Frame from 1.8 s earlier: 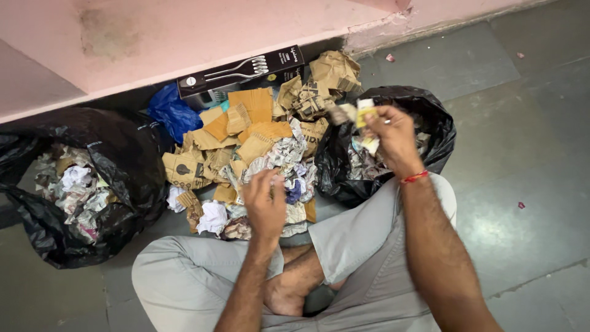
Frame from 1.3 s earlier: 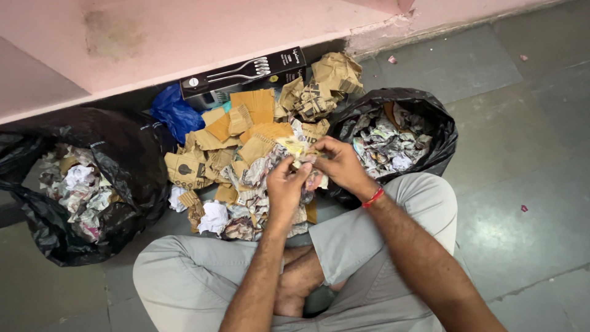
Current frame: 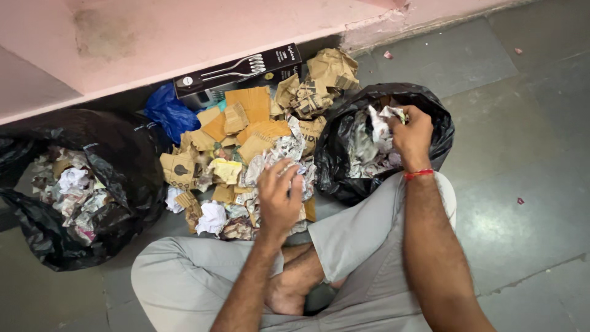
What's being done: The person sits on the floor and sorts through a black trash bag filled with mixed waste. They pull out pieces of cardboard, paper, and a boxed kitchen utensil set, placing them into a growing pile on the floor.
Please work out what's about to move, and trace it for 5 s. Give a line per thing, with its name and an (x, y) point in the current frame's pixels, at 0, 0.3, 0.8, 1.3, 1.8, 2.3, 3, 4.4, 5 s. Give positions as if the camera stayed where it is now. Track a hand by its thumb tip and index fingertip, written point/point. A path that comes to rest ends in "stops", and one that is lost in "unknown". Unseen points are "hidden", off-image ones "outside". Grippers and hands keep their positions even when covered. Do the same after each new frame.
crumpled white and green newspaper: (385, 118) (348, 146) (293, 164) (210, 172) (199, 173) stops
crumpled newspaper with orange print: hidden hidden hidden hidden (359, 122) (288, 172) (244, 155) (236, 147) (236, 147)
crumpled newspaper with teal print: hidden hidden hidden hidden hidden hidden hidden (255, 176) (251, 164)
left hand: (299, 177)/(297, 167) (345, 174)/(329, 144) (290, 164)/(291, 158) (250, 178)/(237, 166) (279, 179)/(269, 166) (298, 194)/(292, 178) (263, 175)/(250, 164) (252, 181)/(250, 172) (272, 176)/(259, 162)
right hand: (390, 118)/(394, 110) (342, 140)/(341, 139) (334, 143)/(324, 139) (372, 144)/(375, 136) (373, 118)/(375, 109) (298, 184)/(289, 178) (364, 152)/(359, 148) (351, 136)/(349, 128) (376, 130)/(377, 126)

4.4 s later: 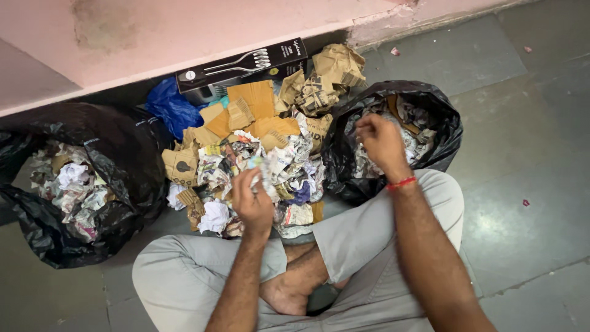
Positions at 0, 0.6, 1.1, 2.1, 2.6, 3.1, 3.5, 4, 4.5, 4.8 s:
crumpled newspaper with teal print: (261, 173) (257, 160) (257, 160) hidden hidden hidden hidden hidden hidden hidden
crumpled newspaper with purple print: hidden (371, 123) (300, 173) (248, 149) stops
white paper ball: hidden hidden hidden hidden hidden (309, 172) (237, 159) (226, 152) stops
left hand: (257, 178)/(256, 169) (278, 173)/(264, 158) (303, 188)/(297, 171) (268, 169)/(248, 150) (271, 173)/(257, 156) (320, 199)/(307, 173) (246, 171)/(232, 163) (253, 170)/(242, 162) (255, 171)/(246, 161) (264, 172)/(258, 165)
right hand: (359, 133)/(357, 125) (385, 128)/(386, 123) (307, 178)/(296, 166) (364, 139)/(363, 136) (362, 137)/(368, 134) (317, 169)/(313, 166) (370, 121)/(367, 119) (360, 153)/(362, 146) (357, 149)/(359, 142) (379, 126)/(373, 126)

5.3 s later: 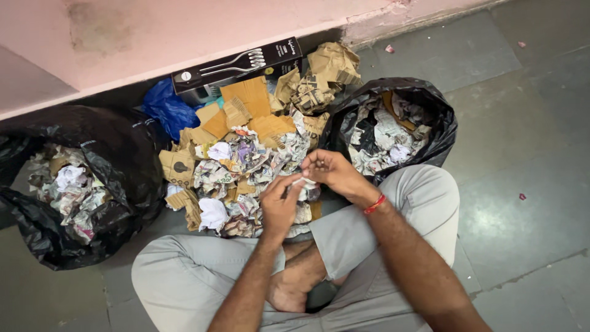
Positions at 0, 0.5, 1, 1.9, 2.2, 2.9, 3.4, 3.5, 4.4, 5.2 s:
small pinkish newspaper scrap: hidden hidden hidden (273, 167) (240, 150) hidden hidden hidden hidden hidden
crumpled off-white paper: hidden hidden hidden hidden hidden (356, 133) (291, 178) (284, 177) (230, 171) hidden
folded newspaper scrap: hidden hidden hidden hidden hidden hidden hidden hidden (338, 159) (237, 152)
left hand: (301, 182)/(300, 173) (249, 164)/(228, 150) (250, 167)/(233, 153) (273, 174)/(272, 167) (252, 168)/(236, 157) (296, 180)/(290, 168) (283, 186)/(284, 169) (276, 185)/(276, 169) (308, 190)/(292, 162) (251, 169)/(244, 152)
right hand: (303, 173)/(300, 168) (359, 142)/(360, 137) (360, 133)/(364, 132) (328, 154)/(322, 148) (367, 142)/(369, 134) (366, 128)/(367, 130) (317, 166)/(312, 161) (338, 148)/(336, 141) (344, 163)/(334, 153) (387, 128)/(389, 116)

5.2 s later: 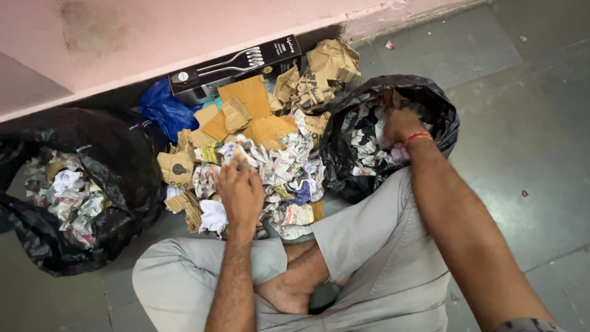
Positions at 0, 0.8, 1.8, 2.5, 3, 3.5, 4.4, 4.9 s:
flat brown cardboard piece: hidden (373, 139) (290, 163) (242, 148) stops
crumpled white and pink newspaper: hidden hidden hidden (371, 135) (309, 185) (238, 158) hidden hidden
small white paper wad: hidden hidden hidden hidden hidden hidden (317, 154) (271, 177)
left hand: (251, 171)/(243, 154) (276, 176)/(268, 164) (277, 181)/(279, 172) (276, 174)/(263, 160) (309, 191)/(305, 174) (248, 170)/(238, 156) (314, 192)/(301, 168) (269, 176)/(268, 167)
right hand: (387, 126)/(389, 114) (390, 120)/(396, 111) (383, 129)/(383, 127) (373, 138)/(376, 132) (317, 182)/(308, 174) (365, 151)/(362, 143) (332, 169)/(328, 167) (328, 161)/(320, 153)

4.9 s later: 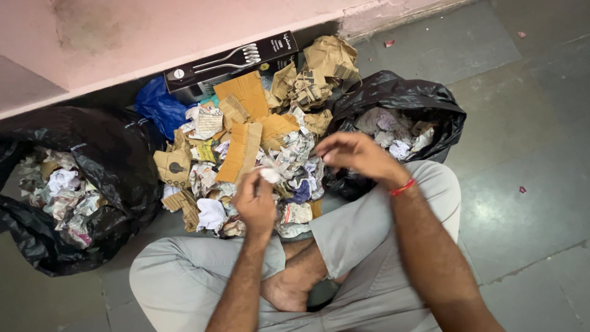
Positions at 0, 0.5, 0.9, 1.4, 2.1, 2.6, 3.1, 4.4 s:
small white paper wad: (269, 174) (233, 151) (229, 151) (229, 151) hidden hidden hidden hidden
folded white paper piece: hidden hidden (357, 130) (300, 179) (226, 153) hidden hidden hidden
small printed paper scrap: hidden hidden hidden hidden hidden (363, 130) (309, 181) hidden
left hand: (267, 174)/(266, 165) (254, 167)/(233, 154) (276, 173)/(268, 166) (305, 187)/(300, 174) (250, 165)/(230, 154) (265, 170)/(257, 162) (304, 189)/(305, 173) (279, 178)/(280, 167)
right hand: (326, 158)/(318, 150) (372, 135)/(372, 129) (362, 131)/(365, 119) (313, 178)/(304, 175) (360, 159)/(357, 150) (367, 134)/(367, 131) (307, 182)/(304, 176) (362, 131)/(366, 126)

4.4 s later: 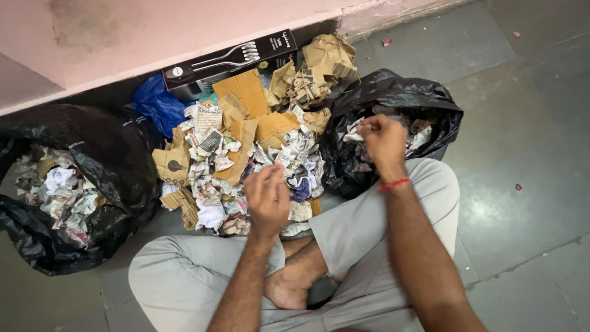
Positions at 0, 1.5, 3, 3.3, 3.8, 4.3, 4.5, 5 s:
small crumpled newspaper piece: (354, 132) (240, 165) hidden hidden hidden hidden hidden hidden
lavender-white paper slip: hidden hidden (355, 127) (306, 147) (271, 166) (207, 156) (205, 163) (201, 184)
left hand: (280, 178)/(281, 167) (250, 163)/(231, 149) (220, 164)/(212, 152) (245, 160)/(236, 145) (270, 169)/(265, 160) (214, 164)/(194, 151) (216, 163)/(191, 150) (316, 190)/(306, 161)
right hand: (363, 131)/(366, 127) (382, 130)/(384, 122) (363, 121)/(363, 115) (317, 144)/(318, 136) (319, 147)/(318, 150) (380, 133)/(383, 128) (376, 122)/(383, 118) (305, 173)/(304, 165)

